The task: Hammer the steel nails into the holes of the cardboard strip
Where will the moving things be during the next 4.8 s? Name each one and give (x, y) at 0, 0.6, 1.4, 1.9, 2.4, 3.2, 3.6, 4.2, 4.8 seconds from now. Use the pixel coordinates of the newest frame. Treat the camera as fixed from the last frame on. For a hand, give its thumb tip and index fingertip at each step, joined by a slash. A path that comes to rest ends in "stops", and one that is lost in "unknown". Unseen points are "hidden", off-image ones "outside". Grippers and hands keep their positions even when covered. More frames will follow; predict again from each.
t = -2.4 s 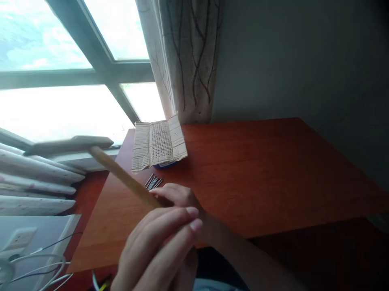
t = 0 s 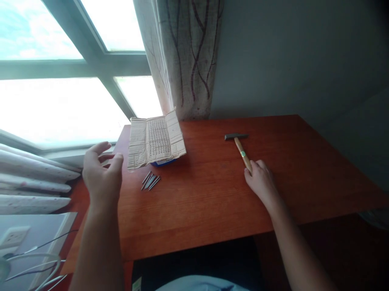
perforated cardboard sheet: (158, 140) (159, 139) (155, 139) (150, 138) (169, 141) (208, 150) (208, 149) stops
blue plastic box: (164, 162) (164, 162) (161, 162) (159, 160) (177, 164) (199, 173) (210, 178) (212, 177) hidden
left hand: (122, 154)/(108, 141) (140, 151)/(140, 151) (142, 152)/(143, 149) (141, 151)/(141, 145) (157, 153)/(160, 147) (193, 163)/(192, 156) (192, 159)/(192, 153) (203, 183)/(211, 173) (202, 186)/(211, 175)
right hand: (247, 168)/(247, 169) (246, 169)/(247, 169) (177, 151)/(173, 139) (175, 141)/(168, 134) (193, 152)/(186, 145) (235, 166)/(229, 156) (235, 163)/(231, 155) (226, 176)/(219, 170) (223, 177)/(216, 171)

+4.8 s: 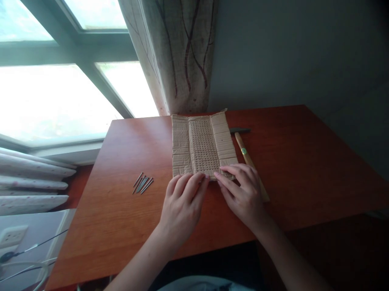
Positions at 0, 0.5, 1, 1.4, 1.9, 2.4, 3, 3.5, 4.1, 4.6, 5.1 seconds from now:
left hand: (198, 192)/(209, 178) (201, 184)/(210, 177) (200, 185)/(209, 180) (200, 186)/(210, 182) (200, 186)/(211, 182) (202, 186)/(212, 184) (202, 184)/(212, 179) (202, 184)/(212, 178) (174, 185)/(178, 180) (149, 186)/(148, 187) (149, 185)/(148, 190)
right hand: (222, 180)/(214, 175) (223, 178)/(213, 175) (222, 178)/(213, 176) (221, 179)/(214, 177) (222, 180)/(214, 178) (220, 180)/(216, 180) (221, 180)/(212, 176) (217, 173)/(211, 164) stops

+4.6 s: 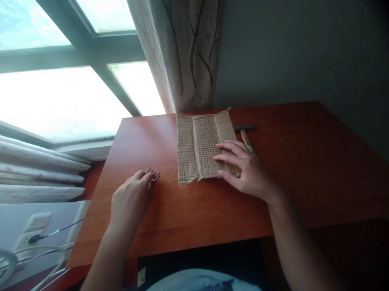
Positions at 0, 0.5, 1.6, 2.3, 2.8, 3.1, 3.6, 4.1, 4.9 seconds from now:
left hand: (155, 179)/(154, 181) (155, 179)/(154, 183) (221, 163)/(223, 162) (222, 165)/(226, 165) (222, 165)/(226, 166) (221, 165)/(226, 166) (222, 164)/(226, 164) stops

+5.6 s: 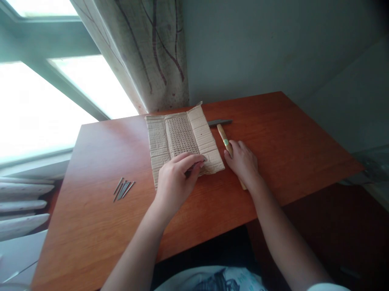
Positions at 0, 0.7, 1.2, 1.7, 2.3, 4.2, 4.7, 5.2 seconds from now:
wooden-handled hammer: (226, 142) (251, 150) (253, 168) (244, 182) (245, 187) (245, 175) (273, 138) (268, 146)
left hand: (200, 163)/(205, 162) (200, 164)/(203, 162) (200, 164)/(204, 164) (199, 164)/(204, 164) (198, 164)/(203, 166) (196, 170)/(196, 164) (191, 171)/(191, 163) (128, 183)/(125, 176)
right hand: (227, 151)/(229, 146) (254, 165)/(248, 156) (256, 180)/(251, 173) (256, 193)/(248, 186) (253, 193)/(245, 189) (253, 191)/(249, 177) (252, 142)/(250, 158) (248, 146)/(245, 161)

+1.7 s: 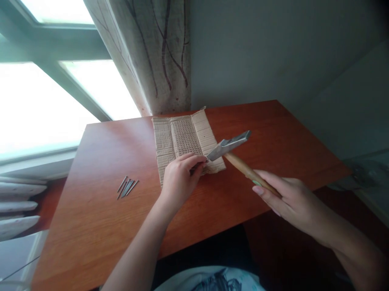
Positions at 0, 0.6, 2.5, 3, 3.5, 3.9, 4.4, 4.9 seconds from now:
wooden-handled hammer: (248, 172) (246, 175) (255, 168) (275, 135) (274, 141) (267, 138) stops
left hand: (203, 163)/(207, 163) (201, 163)/(206, 165) (199, 169)/(199, 163) (195, 169)/(196, 162) (135, 179)/(133, 173) (132, 186)/(131, 186) (133, 185)/(134, 184) (196, 164)/(198, 164)
right hand: (256, 189)/(248, 184) (253, 189)/(245, 186) (253, 188)/(248, 175) (252, 143)/(250, 158) (249, 147)/(245, 161) (242, 146)/(243, 162) (246, 145)/(246, 160) (243, 147)/(243, 161)

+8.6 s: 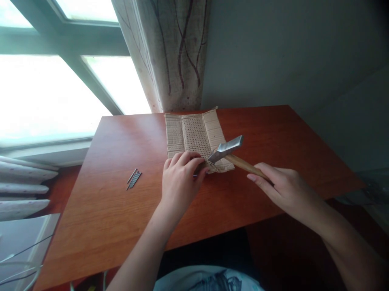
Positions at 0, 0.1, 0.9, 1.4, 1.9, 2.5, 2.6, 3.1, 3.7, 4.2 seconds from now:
wooden-handled hammer: (246, 167) (247, 166) (256, 160) (296, 144) (292, 143) (291, 144) (292, 143) (289, 144) stops
steel nail: hidden hidden hidden hidden hidden hidden hidden (135, 161) (206, 159) (207, 159)
right hand: (251, 178)/(257, 183) (250, 178)/(255, 183) (257, 173)/(262, 180) (270, 140)/(268, 161) (263, 140)/(264, 162) (264, 147)/(264, 163) (264, 146)/(265, 163) (261, 147)/(261, 164) stops

